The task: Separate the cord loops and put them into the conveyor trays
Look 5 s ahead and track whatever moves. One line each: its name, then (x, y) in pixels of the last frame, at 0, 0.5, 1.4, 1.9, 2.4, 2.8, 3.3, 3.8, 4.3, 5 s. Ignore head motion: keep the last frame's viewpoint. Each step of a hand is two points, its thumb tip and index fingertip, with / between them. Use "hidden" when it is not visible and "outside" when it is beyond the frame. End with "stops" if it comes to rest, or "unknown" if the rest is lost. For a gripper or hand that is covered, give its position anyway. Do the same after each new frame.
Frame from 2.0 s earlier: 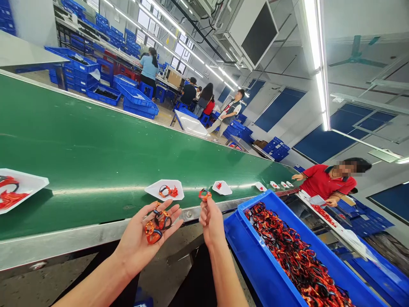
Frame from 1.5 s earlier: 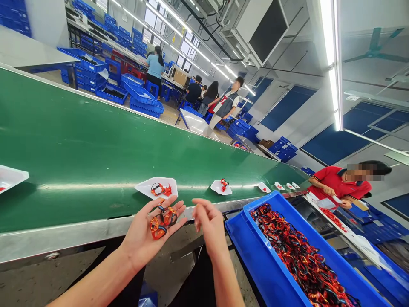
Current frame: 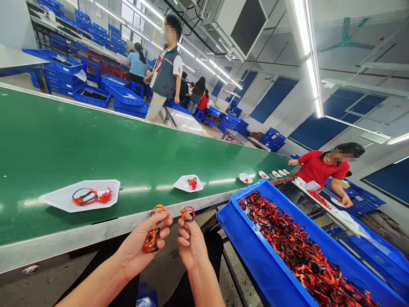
bunch of red-black cord loops: (154, 230) (161, 230) (161, 230) (158, 231) (156, 232) (159, 224) (156, 216) (159, 216) (161, 213) (191, 248)
red-black cord loop: (187, 214) (182, 220) (182, 221) (214, 185) (210, 187) (205, 188) stops
red-black cord loop: hidden hidden hidden hidden hidden hidden (166, 226) (168, 228) (175, 225) (204, 262)
left hand: (169, 215)/(168, 216) (177, 220)/(178, 217) (177, 216)/(177, 224) (172, 214)/(177, 214) (169, 215)/(175, 214) (163, 206)/(169, 206) (160, 207)/(170, 208) (163, 209)/(174, 208) (173, 225)/(180, 209) (200, 262)/(207, 247)
right hand: (186, 216)/(186, 217) (180, 218)/(180, 213) (187, 222)/(182, 228) (207, 189)/(207, 186) unknown

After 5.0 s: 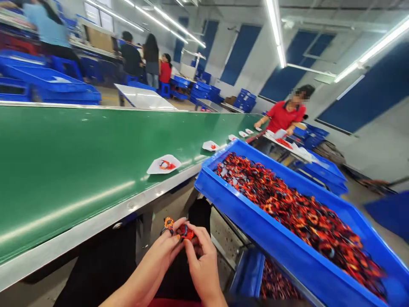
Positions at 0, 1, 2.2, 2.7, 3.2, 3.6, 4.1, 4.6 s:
bunch of red-black cord loops: (169, 225) (217, 250) (214, 254) (225, 266) (222, 267) (196, 250) (185, 246) (169, 209)
red-black cord loop: (185, 231) (237, 277) (236, 283) hidden hidden hidden hidden hidden
bunch of red-black cord loops: hidden hidden hidden hidden hidden hidden (249, 184) (223, 183)
left hand: (179, 234)/(186, 219) (229, 266)/(230, 272) (222, 267)/(223, 272) (229, 277)/(230, 289) (231, 276)/(233, 294) (205, 258)/(208, 270) (195, 256)/(197, 266) (166, 203)/(186, 203)
right hand: (188, 240)/(186, 227) (235, 291)/(240, 268) (240, 297)/(239, 278) outside outside (251, 194)/(252, 186) (245, 183)/(245, 183) (212, 168)/(207, 166)

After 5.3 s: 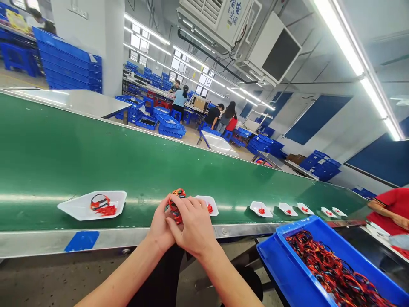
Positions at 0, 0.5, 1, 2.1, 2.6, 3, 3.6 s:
bunch of red-black cord loops: (176, 206) (179, 209) (183, 218) (162, 226) (167, 227) (170, 228) (176, 232)
red-black cord loop: hidden hidden (192, 194) (150, 205) stops
red-black cord loop: hidden hidden hidden (177, 216) (197, 215) (213, 207) (212, 208)
left hand: (175, 197)/(182, 199) (176, 199)/(181, 202) (178, 204)/(183, 204) (158, 211)/(164, 208) (162, 213)/(169, 211) (165, 214)/(172, 213) (174, 216)/(181, 217)
right hand: (170, 221)/(170, 197) (190, 202)/(186, 191) (196, 198)/(193, 196) (186, 216)/(182, 213) (199, 214)/(196, 214) (217, 206)/(214, 205) (190, 235)/(189, 227)

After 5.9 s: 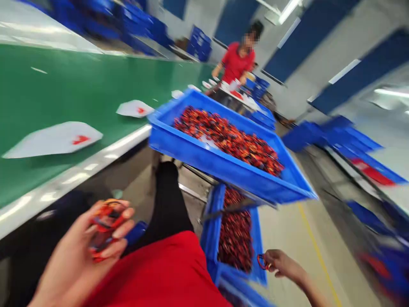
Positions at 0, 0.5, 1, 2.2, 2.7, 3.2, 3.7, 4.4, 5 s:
bunch of red-black cord loops: (106, 229) (121, 226) (134, 223) outside outside outside outside outside hidden

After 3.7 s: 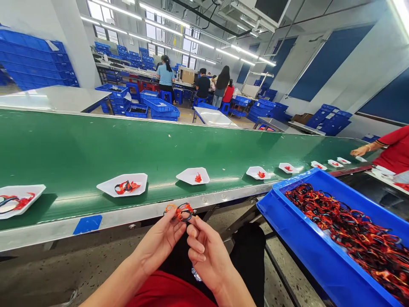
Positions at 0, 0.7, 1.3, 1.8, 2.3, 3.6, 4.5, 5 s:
bunch of red-black cord loops: (170, 209) (169, 218) hidden hidden hidden hidden hidden hidden
red-black cord loop: (185, 212) (182, 191) (128, 176) stops
bunch of red-black cord loops: hidden hidden hidden (322, 228) (316, 189) (171, 199) (165, 205) (157, 204)
red-black cord loop: hidden hidden hidden hidden hidden hidden (185, 188) (160, 186)
left hand: (178, 211)/(182, 210) (174, 209)/(176, 210) (189, 214)/(188, 225) unknown
right hand: (196, 219)/(189, 218) (189, 193)/(183, 196) (291, 190)/(287, 184) (310, 224)/(307, 231) (299, 181)/(294, 179) (176, 197)/(173, 201) (192, 183)/(191, 191) (165, 207)/(161, 198)

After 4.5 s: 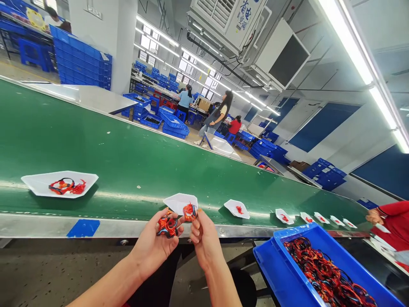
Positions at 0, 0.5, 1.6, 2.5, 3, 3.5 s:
bunch of red-black cord loops: (167, 225) (162, 222) (174, 232) hidden hidden hidden
red-black cord loop: (190, 211) (167, 204) stops
red-black cord loop: hidden hidden (203, 221) (194, 200) stops
red-black cord loop: hidden hidden hidden (183, 228) (196, 231) (216, 224)
left hand: (170, 212)/(175, 215) (164, 207)/(171, 210) (175, 217)/(179, 220) (173, 215)/(179, 216) (176, 216)/(182, 217) (179, 219)/(183, 220)
right hand: (199, 208)/(195, 216) (170, 228)/(167, 217) (200, 224)/(196, 220) (183, 236)/(181, 234) (200, 230)/(196, 237) (217, 226)/(213, 231)

